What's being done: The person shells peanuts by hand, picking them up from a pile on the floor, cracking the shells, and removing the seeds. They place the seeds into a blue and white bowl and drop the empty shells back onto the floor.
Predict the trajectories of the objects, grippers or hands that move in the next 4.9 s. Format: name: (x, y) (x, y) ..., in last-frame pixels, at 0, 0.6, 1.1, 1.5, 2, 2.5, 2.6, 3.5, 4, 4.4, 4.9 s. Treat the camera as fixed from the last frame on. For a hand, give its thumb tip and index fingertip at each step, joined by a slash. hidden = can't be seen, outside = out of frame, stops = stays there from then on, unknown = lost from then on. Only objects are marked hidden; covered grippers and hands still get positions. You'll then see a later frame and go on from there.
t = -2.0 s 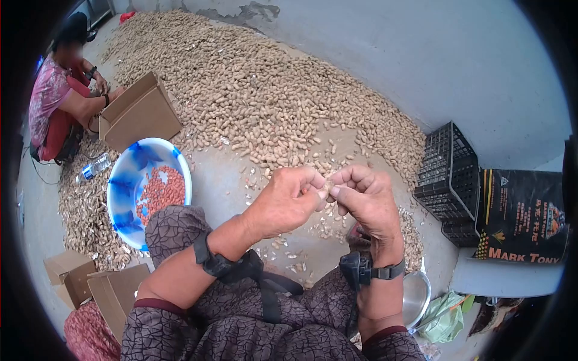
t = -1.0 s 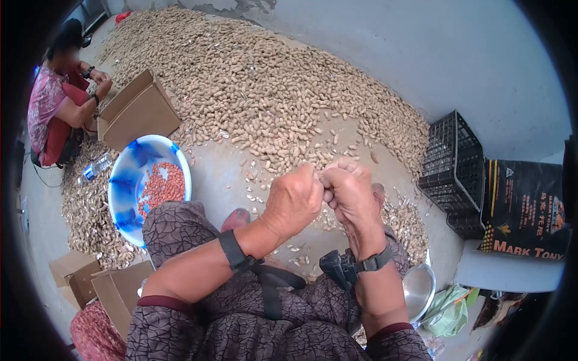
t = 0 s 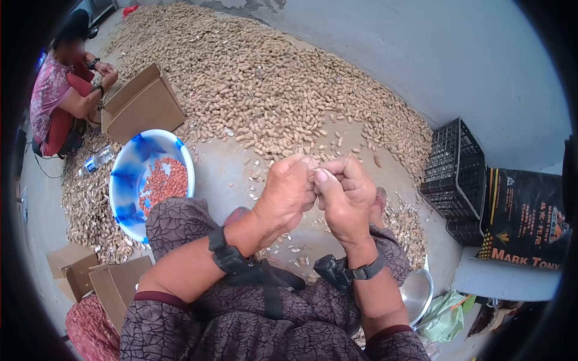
peanut pod: (312, 172) (309, 163) (333, 168) (333, 170) (328, 167) (330, 183) (331, 185) (331, 184) (331, 188) hidden hidden
left hand: (310, 158)/(311, 169) (307, 145)/(315, 166) (321, 161)/(328, 171) (313, 153)/(323, 157) (324, 163)/(327, 166) (335, 176)/(322, 185) (338, 177)/(322, 187) (325, 179)/(328, 185) (321, 190)/(334, 189) (321, 192)/(331, 197) (316, 166)/(313, 176)
right hand: (320, 173)/(321, 174) (320, 175)/(318, 166) (346, 161)/(336, 154) (351, 157)/(337, 157) (337, 166)/(335, 157) (335, 183)/(328, 171) (339, 184)/(331, 172) (341, 181)/(336, 175) (338, 189)/(334, 186) (341, 192)/(334, 189) (350, 193)/(340, 191)

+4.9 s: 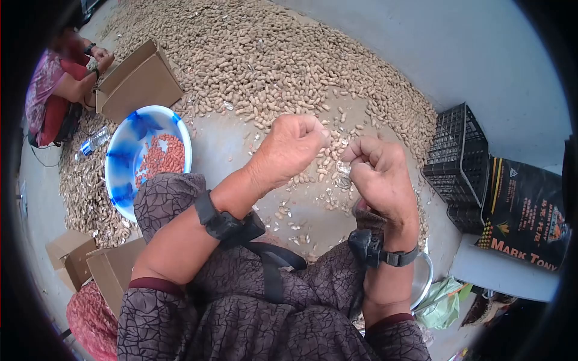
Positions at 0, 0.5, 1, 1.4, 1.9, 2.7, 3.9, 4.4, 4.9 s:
peanut pod: hidden hidden (341, 140) (334, 137) (347, 141) (344, 119) (337, 132) (341, 134) (340, 146)
handful of red peanut seeds: hidden hidden hidden hidden hidden hidden hidden (324, 144) (313, 156)
left hand: (322, 136)/(318, 148) (350, 168)/(358, 173) (333, 130)/(339, 132) (331, 127)/(341, 135) (347, 138)/(361, 147) (339, 108)/(354, 109) (331, 118)/(335, 132) (332, 119)/(335, 143) (329, 130)/(321, 156)
right hand: (359, 166)/(348, 164) (360, 122)/(332, 149) (351, 145)/(347, 138) (343, 143)/(346, 120) (345, 147)/(328, 131) (358, 122)/(346, 123) (349, 126)/(347, 129) (348, 134)/(352, 133) (355, 134)/(351, 125)

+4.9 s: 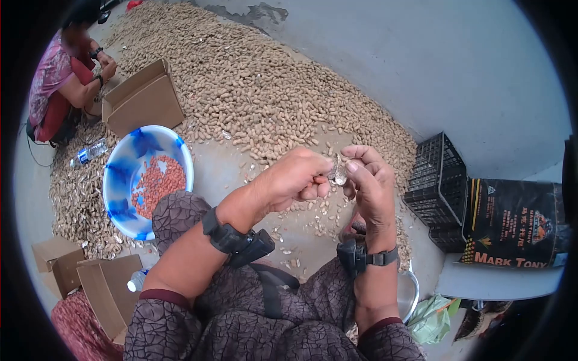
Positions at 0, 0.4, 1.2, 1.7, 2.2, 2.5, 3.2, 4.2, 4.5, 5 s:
peanut pod: (339, 171) (346, 196) hidden hidden hidden hidden hidden hidden hidden hidden
peanut pod: hidden hidden hidden hidden hidden (337, 167) (348, 164) (364, 155) (363, 157) (358, 151)
handful of red peanut seeds: (319, 180) (315, 193) (278, 154) (290, 153) (301, 152) hidden hidden hidden hidden hidden
left hand: (331, 159)/(325, 179) (332, 185)/(343, 196) (296, 120)/(313, 139) (306, 122)/(320, 139) (320, 126)/(328, 138) (326, 141)/(331, 145) (345, 156)/(347, 165) (360, 157)/(374, 152) (355, 160)/(371, 154) (356, 149)/(366, 151)
right hand: (351, 162)/(347, 156) (356, 191)/(350, 184) (337, 187)/(340, 194) (326, 219)/(333, 218) (327, 206)/(325, 206) (344, 169)/(337, 167) (355, 168)/(351, 160) (363, 158)/(345, 148) (363, 158)/(350, 148) (357, 153)/(347, 151)

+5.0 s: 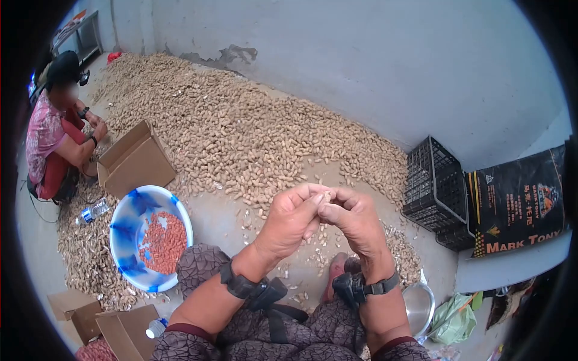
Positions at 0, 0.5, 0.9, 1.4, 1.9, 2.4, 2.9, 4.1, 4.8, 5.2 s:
peanut pod: (325, 197) (315, 195) (307, 197) (301, 200) (304, 209) hidden hidden hidden hidden hidden
handful of red peanut seeds: hidden hidden hidden hidden hidden hidden (277, 223) (262, 202) (263, 208) (257, 204)
left hand: (322, 195)/(334, 194) (312, 195)/(323, 191) (300, 190)/(314, 193) (291, 183)/(308, 194) (304, 207)/(312, 205) (306, 234)/(323, 216) (288, 196)/(291, 218) (257, 181)/(262, 197) (267, 178)/(270, 195) (263, 182)/(275, 188)
right hand: (322, 200)/(315, 198) (322, 193)/(319, 202) (318, 199)/(315, 203) (317, 198)/(313, 200) (314, 205)/(312, 211) (307, 226)/(312, 233) (311, 258)/(316, 257) (319, 209)/(325, 197) (318, 246)/(320, 240) (363, 218)/(366, 214)

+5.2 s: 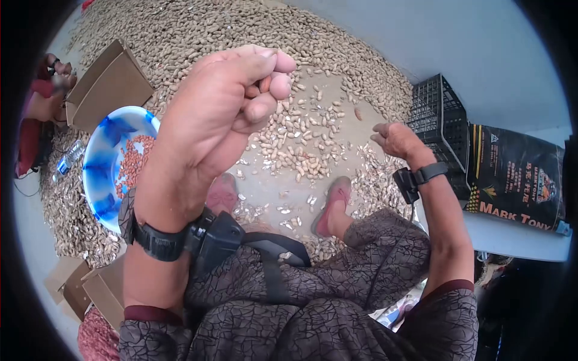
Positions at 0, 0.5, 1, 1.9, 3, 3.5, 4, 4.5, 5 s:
peanut pod: hidden hidden hidden hidden hidden hidden (338, 182) (396, 145) (364, 99)
handful of red peanut seeds: (259, 88) (273, 103) (253, 104) (247, 117) (233, 123) hidden hidden hidden hidden
left hand: (272, 52)/(290, 64) (287, 72)/(299, 84) (269, 67)/(283, 80) (259, 80)/(276, 94) (243, 89)/(260, 100) (263, 98)/(273, 111) (283, 102)/(288, 112) (354, 138)/(360, 139) (362, 101)/(382, 99)
right hand: (374, 137)/(377, 134) (409, 139)/(408, 135) (419, 154)/(417, 150) (352, 183)/(353, 182) (332, 188)/(333, 185) (338, 186)/(341, 186) (336, 183)/(339, 183) (407, 143)/(396, 130) (385, 94)/(359, 75)

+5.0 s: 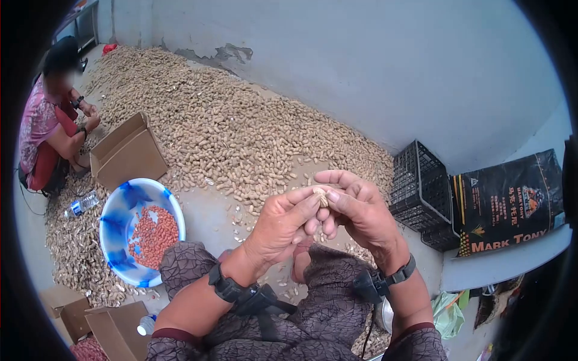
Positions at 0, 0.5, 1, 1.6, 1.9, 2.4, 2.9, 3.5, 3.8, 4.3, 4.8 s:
peanut pod: (321, 196) (314, 201) (340, 198) (341, 191) (336, 186) (321, 179) (312, 186) (319, 196) (321, 202) (322, 208) (321, 212)
left hand: (318, 199)/(332, 194) (312, 201)/(325, 205) (337, 198)/(346, 195) (332, 187)/(346, 194) (333, 182)/(341, 184) (317, 177)/(326, 182) (310, 180)/(322, 185) (313, 185)/(320, 205) (320, 194)/(321, 211) (321, 212)/(323, 219) (319, 216)/(321, 224)
right hand: (331, 192)/(320, 179) (308, 210)/(295, 190) (337, 200)/(320, 191) (336, 195)/(325, 190) (339, 187)/(333, 189) (327, 181)/(323, 189) (321, 189)/(320, 195) (314, 208)/(322, 208) (319, 213)/(328, 212) (321, 218)/(328, 218) (320, 220)/(326, 221)

